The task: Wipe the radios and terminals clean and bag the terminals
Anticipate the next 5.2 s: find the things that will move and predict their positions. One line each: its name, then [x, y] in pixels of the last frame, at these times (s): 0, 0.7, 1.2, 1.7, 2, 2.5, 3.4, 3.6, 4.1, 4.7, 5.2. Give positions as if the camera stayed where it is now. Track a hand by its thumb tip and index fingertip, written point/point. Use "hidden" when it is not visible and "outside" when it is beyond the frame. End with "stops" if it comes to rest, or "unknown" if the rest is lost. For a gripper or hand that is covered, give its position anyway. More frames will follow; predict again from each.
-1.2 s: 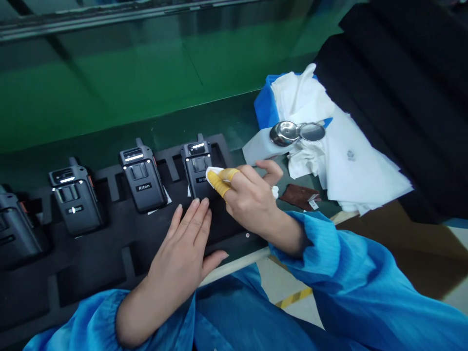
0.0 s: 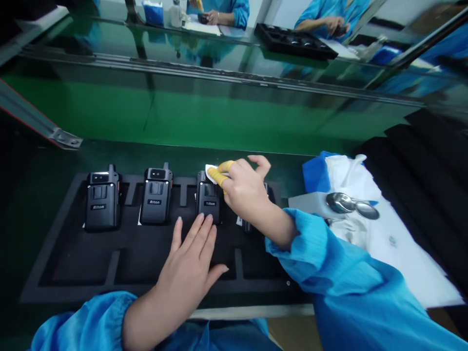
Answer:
small folded white wipe: [210, 172] [217, 171] [230, 166] [224, 171] [212, 182] [234, 179] [215, 199] [223, 198] [229, 201] [353, 204] [194, 170]
left hand: [224, 258]/[218, 228] [217, 252]/[216, 228] [216, 251]/[217, 228] [218, 251]/[216, 228] [218, 252]/[217, 228] [217, 252]/[216, 228] [217, 254]/[215, 229] [217, 254]/[215, 229] [217, 255]/[215, 229] [197, 259]/[195, 229] [169, 250]/[165, 221]
right hand: [227, 175]/[216, 179] [227, 179]/[222, 188] [237, 175]/[233, 186] [237, 180]/[230, 189] [230, 186]/[221, 191] [248, 188]/[240, 193] [226, 210]/[223, 219] [237, 209]/[233, 219] [246, 209]/[240, 219] [362, 209]/[354, 220] [208, 176]/[199, 176]

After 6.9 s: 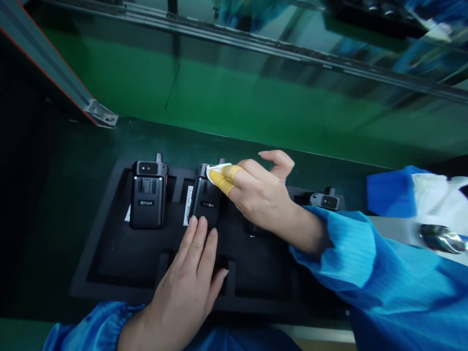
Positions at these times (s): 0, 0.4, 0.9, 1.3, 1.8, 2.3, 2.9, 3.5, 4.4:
small folded white wipe: [214, 172] [211, 164] [239, 171] [198, 202] [199, 199] [237, 196] [229, 172] [138, 169] [161, 162]
left hand: [219, 263]/[216, 232] [220, 263]/[217, 233] [220, 264]/[217, 233] [219, 263]/[214, 232] [219, 264]/[215, 231] [220, 264]/[217, 232] [212, 268]/[207, 235] [161, 250]/[155, 224] [161, 250]/[156, 224]
right hand: [228, 179]/[221, 183] [227, 170]/[224, 177] [254, 182]/[243, 191] [216, 214]/[216, 223] [214, 213]/[213, 222] [247, 209]/[239, 214] [251, 184]/[233, 184] [143, 172]/[156, 178] [171, 170]/[179, 182]

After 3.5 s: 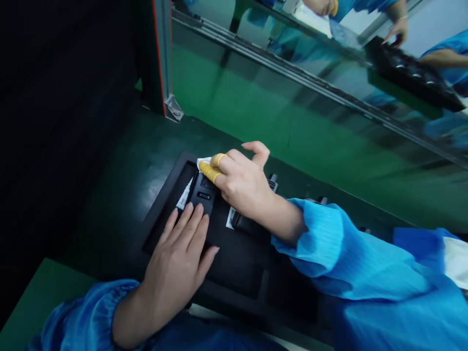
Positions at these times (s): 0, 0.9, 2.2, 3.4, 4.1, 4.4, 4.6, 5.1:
small folded white wipe: [203, 163] [224, 163] [218, 195] [282, 165] [292, 200] outside outside hidden
left hand: [213, 242]/[209, 217] [212, 242]/[210, 217] [211, 241]/[210, 222] [208, 243]/[211, 224] [254, 271]/[255, 237] [254, 273]/[267, 244] [279, 297]/[311, 278] outside/[367, 329]
right hand: [213, 168]/[211, 175] [236, 173]/[233, 185] [232, 207]/[229, 219] [297, 178]/[278, 176] [317, 210]/[296, 210] outside outside [394, 330]/[376, 324]

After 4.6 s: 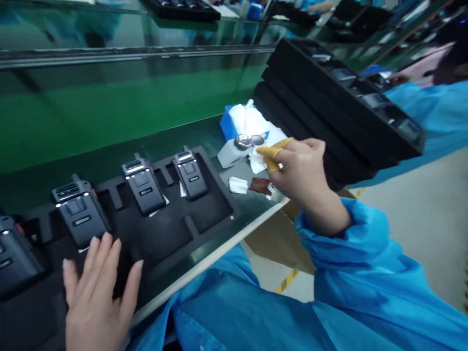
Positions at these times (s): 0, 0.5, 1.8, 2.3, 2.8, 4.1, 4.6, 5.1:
small folded white wipe: [238, 185] [234, 184] [186, 159] [192, 159] [190, 156] [161, 164] [146, 166] [145, 166]
left hand: [136, 265]/[122, 237] [207, 237]/[204, 215] [222, 226]/[207, 202] [219, 223]/[207, 202] [218, 225]/[206, 202] [179, 229]/[168, 211] [171, 231]/[162, 212] [169, 230]/[162, 212]
right hand: [266, 159]/[259, 159] [245, 188]/[241, 193] [195, 158]/[193, 169] [203, 157]/[202, 168] [201, 154]/[199, 166] [171, 162]/[172, 172] [152, 162]/[155, 170] [151, 162]/[156, 172]

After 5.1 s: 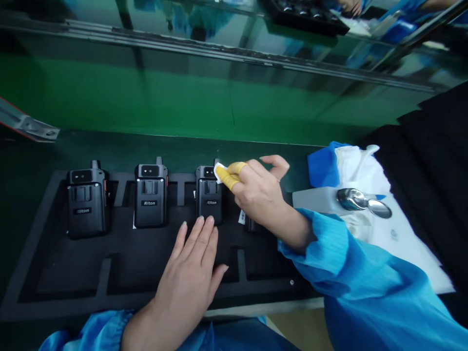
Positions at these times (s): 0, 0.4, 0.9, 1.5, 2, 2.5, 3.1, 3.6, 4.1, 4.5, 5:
small folded white wipe: [219, 172] [210, 177] [213, 169] [205, 201] [213, 183] [152, 172] [164, 166] [149, 202] [138, 180] [92, 178] [93, 208]
left hand: [221, 257]/[218, 229] [222, 257]/[218, 229] [222, 257]/[218, 229] [220, 260]/[217, 231] [199, 264]/[197, 235] [161, 253]/[159, 227] [159, 253]/[159, 227] [158, 255]/[158, 231] [123, 259]/[123, 237] [102, 252]/[103, 233] [103, 252]/[104, 232]
right hand: [233, 173]/[227, 182] [225, 175]/[220, 183] [225, 173]/[220, 182] [220, 210]/[214, 212] [225, 193]/[216, 199] [151, 174]/[161, 181] [164, 168]/[171, 177] [152, 210]/[164, 218] [126, 185]/[137, 190] [80, 179]/[105, 186] [84, 211]/[104, 215]

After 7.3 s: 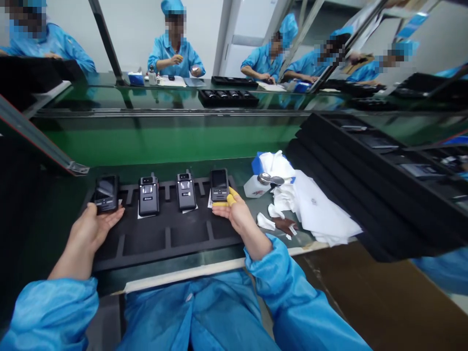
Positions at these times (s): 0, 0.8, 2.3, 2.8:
small folded white wipe: [275, 211] [275, 211] [275, 211] [264, 195]
left hand: [93, 205]/[106, 199] [164, 210]/[138, 189] [155, 211]/[144, 187] [233, 227]/[232, 218]
right hand: [228, 196]/[224, 188] [179, 210]/[193, 188] [274, 198]/[271, 188] [273, 202]/[261, 196]

